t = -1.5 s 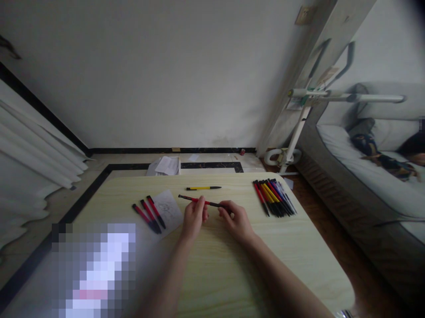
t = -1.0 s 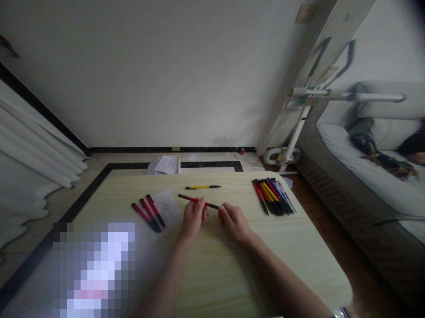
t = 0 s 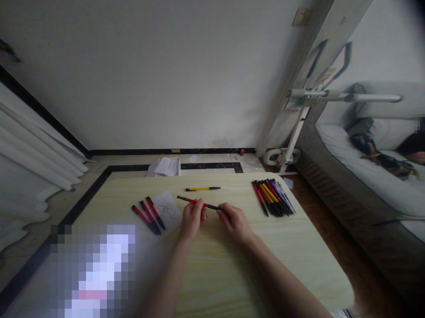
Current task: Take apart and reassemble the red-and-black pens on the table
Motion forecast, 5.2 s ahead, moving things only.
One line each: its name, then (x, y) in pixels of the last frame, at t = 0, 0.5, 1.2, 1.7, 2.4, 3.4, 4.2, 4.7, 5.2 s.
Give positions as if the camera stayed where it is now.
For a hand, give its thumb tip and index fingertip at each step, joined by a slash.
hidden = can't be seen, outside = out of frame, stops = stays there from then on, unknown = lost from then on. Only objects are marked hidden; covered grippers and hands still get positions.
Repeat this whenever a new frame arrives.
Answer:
left hand: (203, 200)/(206, 210) (182, 196)/(196, 195) (193, 196)/(201, 199) (198, 198)/(202, 208) (202, 199)/(204, 210) (203, 202)/(205, 212) (203, 204)/(204, 213) (193, 201)/(197, 213) (188, 201)/(195, 204)
right hand: (220, 212)/(217, 214) (220, 210)/(217, 212) (219, 211)/(216, 211) (218, 212)/(216, 209) (220, 211)/(218, 217) (220, 210)/(221, 223) (219, 210)/(221, 222) (222, 207)/(220, 219) (224, 205)/(224, 218)

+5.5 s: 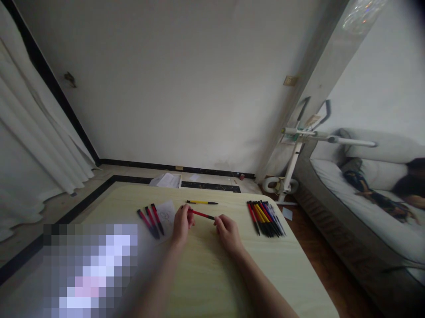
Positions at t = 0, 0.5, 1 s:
left hand: (189, 205)/(192, 211) (198, 208)/(198, 221) (201, 210)/(200, 225)
right hand: (217, 217)/(215, 226) (216, 219)/(216, 220) (212, 224)/(211, 223)

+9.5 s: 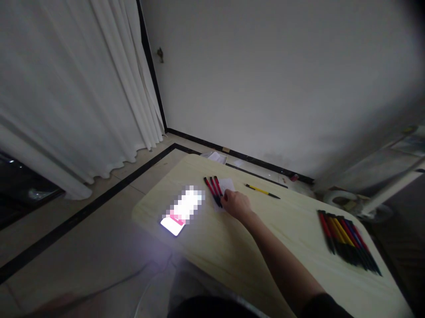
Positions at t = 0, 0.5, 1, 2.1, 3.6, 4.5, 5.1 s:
red-and-black pen: (219, 189) (223, 187) (250, 199) (258, 201) (255, 201) (262, 198) (259, 197)
right hand: (222, 198)/(226, 199) (226, 196)/(230, 199) (266, 213)/(266, 214) (281, 210)/(278, 227) (274, 213)/(270, 225) (285, 207)/(279, 222) (274, 211)/(269, 214)

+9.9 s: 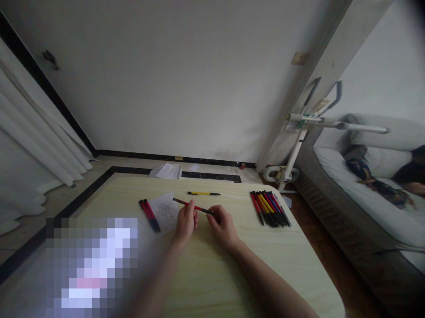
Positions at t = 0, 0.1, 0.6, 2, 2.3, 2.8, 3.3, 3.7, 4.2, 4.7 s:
left hand: (194, 202)/(194, 217) (194, 202)/(194, 217) (193, 202)/(194, 217) (191, 201)/(193, 215) (193, 202)/(194, 214) (193, 203)/(195, 214) (194, 202)/(196, 214) (194, 203)/(201, 210) (193, 203)/(200, 209) (191, 202)/(199, 206)

